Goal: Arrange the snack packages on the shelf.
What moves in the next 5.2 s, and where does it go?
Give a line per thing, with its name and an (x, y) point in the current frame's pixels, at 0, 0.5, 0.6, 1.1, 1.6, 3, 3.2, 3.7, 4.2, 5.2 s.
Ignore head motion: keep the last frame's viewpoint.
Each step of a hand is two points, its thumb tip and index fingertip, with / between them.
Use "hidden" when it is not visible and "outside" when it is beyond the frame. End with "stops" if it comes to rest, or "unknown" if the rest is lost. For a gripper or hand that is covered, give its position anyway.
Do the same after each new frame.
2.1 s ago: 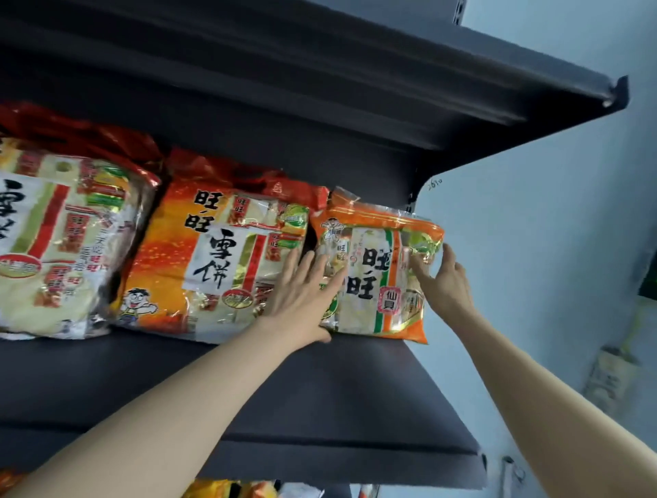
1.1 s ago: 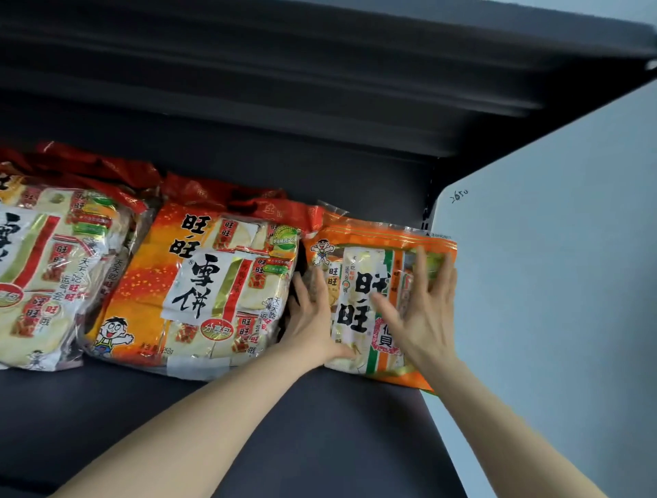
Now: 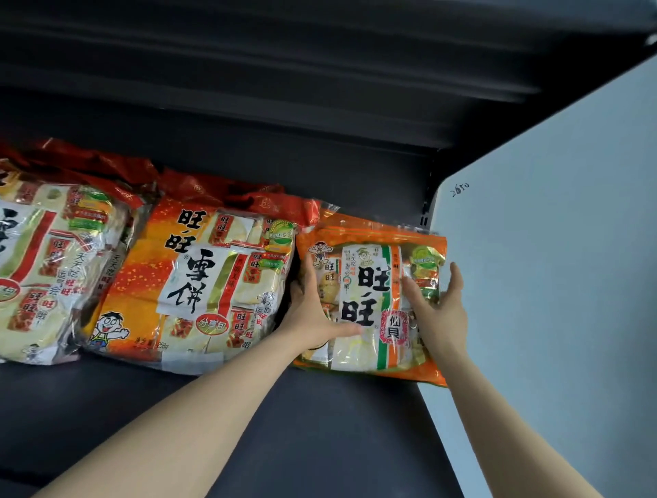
smaller red snow cracker bag: (195, 279) (195, 279) (195, 279) (195, 279) (195, 279) (195, 279) (200, 282) (226, 267) (240, 255) (225, 259)
left hand: (366, 330)/(307, 249) (374, 306)/(304, 248) (373, 307)/(305, 248) (365, 366)/(346, 269) (364, 350)/(372, 259) (241, 335)/(243, 229) (148, 351)/(160, 240) (195, 329)/(198, 258) (209, 307)/(208, 249) (204, 192)/(202, 153)
right hand: (406, 275)/(450, 261) (416, 268)/(439, 253) (426, 269)/(446, 255) (357, 329)/(372, 282) (418, 262)/(440, 234) (281, 287)/(298, 234) (171, 342)/(197, 264) (202, 344)/(235, 263) (215, 323)/(251, 255) (285, 182)/(304, 165)

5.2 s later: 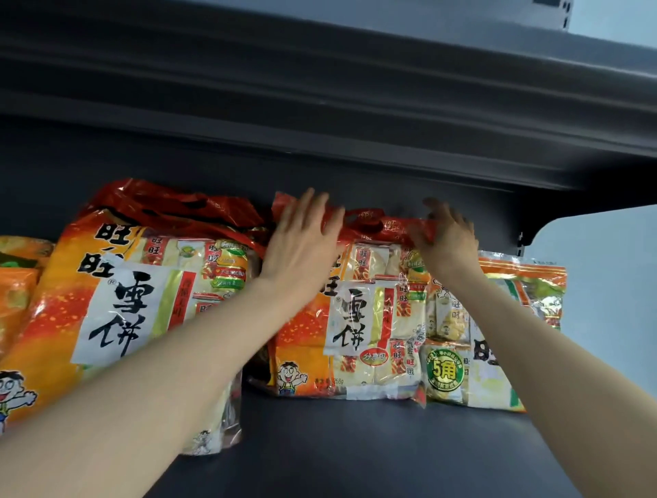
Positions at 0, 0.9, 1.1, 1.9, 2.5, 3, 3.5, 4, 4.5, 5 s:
smaller red snow cracker bag: (351, 306) (354, 305) (352, 302) (368, 309) stops
large red snow cracker bag: (133, 323) (133, 323) (133, 323) (133, 323) (161, 300) (174, 308) (193, 300) (185, 305) (194, 304) (213, 301)
orange mini crisp bag: (14, 303) (14, 303) (14, 303) (14, 303) (14, 303) (14, 303) (14, 303) (14, 303) (14, 303) (16, 320)
left hand: (344, 241)/(338, 200) (327, 390)/(343, 296) (321, 383)/(340, 294) (114, 399)/(107, 266) (124, 399)/(136, 285) (107, 191)/(118, 151) (93, 176)/(99, 162) (124, 404)/(138, 290) (109, 398)/(127, 292) outside
right hand: (411, 224)/(423, 206) (348, 353)/(358, 290) (345, 346)/(354, 288) (154, 363)/(182, 290) (141, 386)/(175, 302) (250, 208)/(259, 212) (251, 193)/(265, 182) (150, 343)/(170, 271) (146, 315)/(171, 255) outside

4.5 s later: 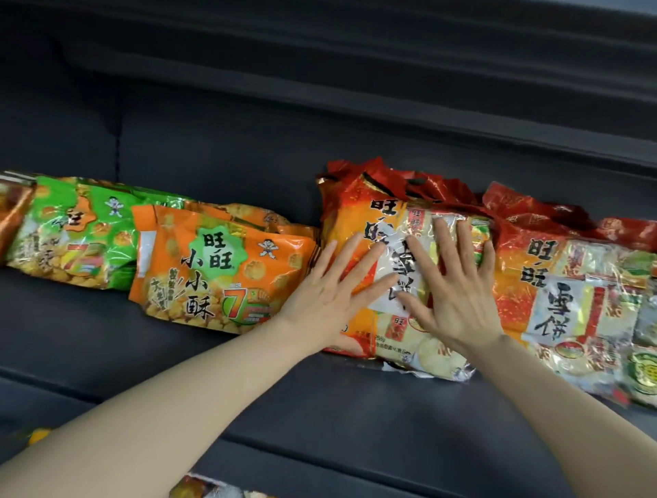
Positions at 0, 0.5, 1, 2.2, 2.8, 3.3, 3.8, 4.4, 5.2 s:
large red snow cracker bag: (406, 279) (434, 283) stops
orange mini crisp bag: (221, 272) (242, 273) (265, 273) (250, 282) (249, 277) (259, 273) (277, 276) stops
green mini crisp bag: (77, 234) (77, 234) (77, 234) (77, 234) (77, 234) (77, 234) (77, 234) (102, 232) (94, 232)
left hand: (366, 350)/(390, 265) (211, 316)/(219, 228) (213, 293)/(205, 210) (216, 250)/(233, 181) (194, 304)/(211, 206) (195, 305)/(222, 217) (101, 256)/(103, 168) (70, 267)/(68, 180) (62, 250)/(80, 161)
right hand: (398, 286)/(415, 235) (238, 301)/(240, 259) (239, 306)/(244, 240) (227, 243)/(263, 205) (204, 246)/(231, 210) (231, 308)/(231, 243) (146, 239)/(161, 184) (91, 272)/(99, 211) (80, 235)/(116, 191)

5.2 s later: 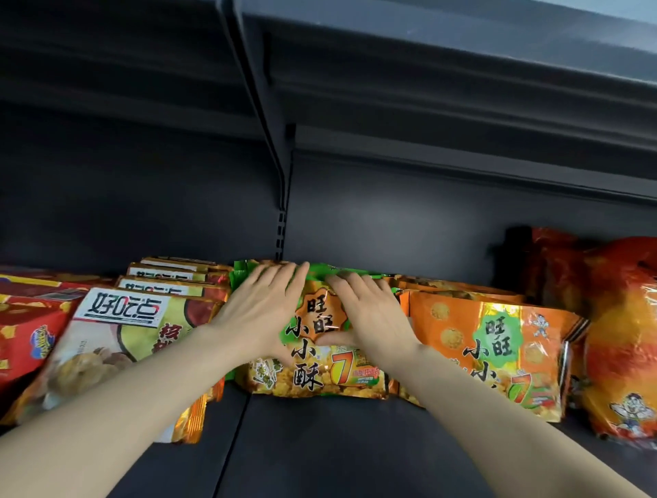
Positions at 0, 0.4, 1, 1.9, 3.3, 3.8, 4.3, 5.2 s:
walnut cookie packet: (123, 354) (123, 354) (123, 354) (123, 354) (178, 340) (166, 341) (137, 348) (144, 336)
red-yellow Zecheese biscuit box: (26, 334) (26, 334) (26, 334) (26, 334) (26, 334) (26, 334) (26, 334) outside
left hand: (301, 364)/(306, 255) (300, 341)/(316, 243) (306, 389)/(307, 273) (140, 402)/(151, 261) (168, 387)/(164, 276) (138, 356)/(133, 261) (58, 358)/(44, 266) outside
right hand: (314, 342)/(333, 281) (326, 311)/(336, 249) (321, 356)/(333, 279) (211, 351)/(238, 271) (173, 243)/(202, 253) (156, 286)/(178, 265) (126, 293)/(156, 258) outside

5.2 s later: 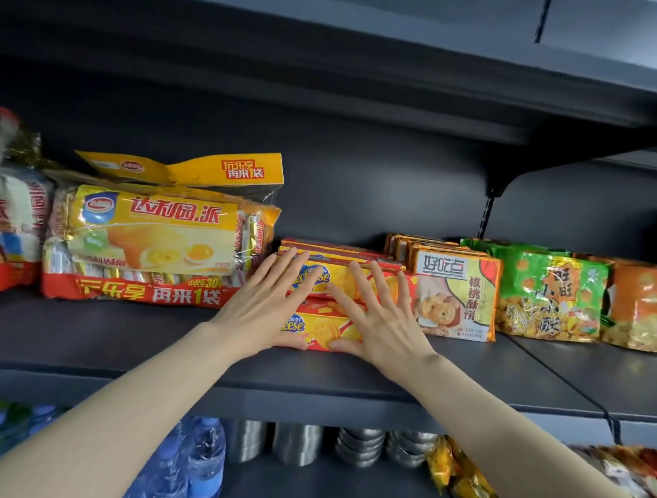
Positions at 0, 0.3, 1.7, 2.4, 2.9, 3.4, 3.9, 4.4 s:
walnut cookie packet: (454, 294) (454, 294) (454, 294) (454, 294) (454, 294) (457, 295) (505, 298) (505, 298)
red-yellow Zecheese biscuit box: (344, 279) (337, 280) (324, 270) (324, 273) (320, 283) (327, 283) (323, 281) (321, 282)
red-yellow Zecheese biscuit box: (318, 329) (317, 335) (317, 335) (309, 329) (317, 317) (325, 319) stops
left hand: (312, 343)/(317, 262) (333, 311)/(319, 251) (329, 272)/(320, 238) (287, 295)/(262, 269) (270, 295)/(265, 282) (271, 289)/(255, 249) (346, 316)/(356, 254) (332, 324)/(342, 258)
right hand: (329, 343)/(334, 287) (358, 260)/(359, 241) (349, 249)/(355, 243) (349, 290)/(373, 285) (373, 257)/(387, 260) (418, 239)/(405, 257) (388, 309)/(389, 291) (375, 310)/(380, 288)

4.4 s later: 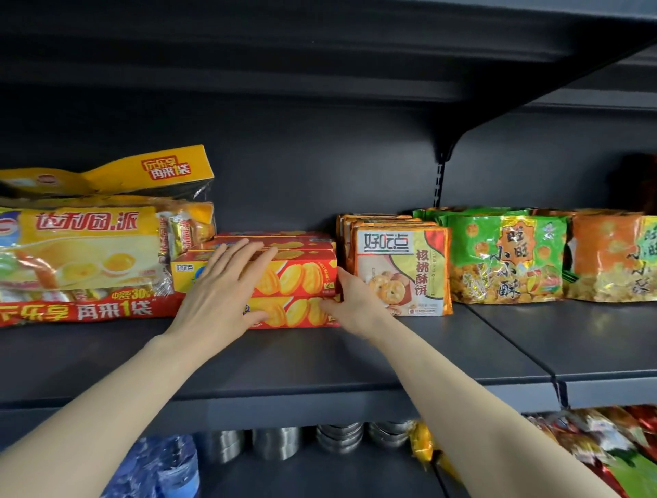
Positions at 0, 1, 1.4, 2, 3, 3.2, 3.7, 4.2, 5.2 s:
walnut cookie packet: (398, 270) (398, 270) (398, 270) (398, 270) (398, 270) (437, 272) (414, 271) (412, 271) (387, 268)
red-yellow Zecheese biscuit box: (255, 275) (261, 277) (270, 275) (268, 276) (268, 277) (268, 277) (268, 277) (268, 277) (252, 277)
left hand: (270, 318)/(270, 247) (238, 280)/(186, 238) (258, 281)/(242, 255) (249, 298)/(185, 236) (284, 285)/(251, 214) (370, 282)/(365, 224) (384, 288)/(363, 226) (384, 287)/(375, 214) (246, 298)/(219, 229)
right hand: (317, 297)/(324, 273) (302, 296)/(333, 252) (338, 326)/(348, 289) (305, 325)/(324, 281) (417, 239)/(457, 205) (432, 276)/(479, 223) (407, 274)/(418, 213) (409, 319)/(398, 235) (276, 294)/(304, 249)

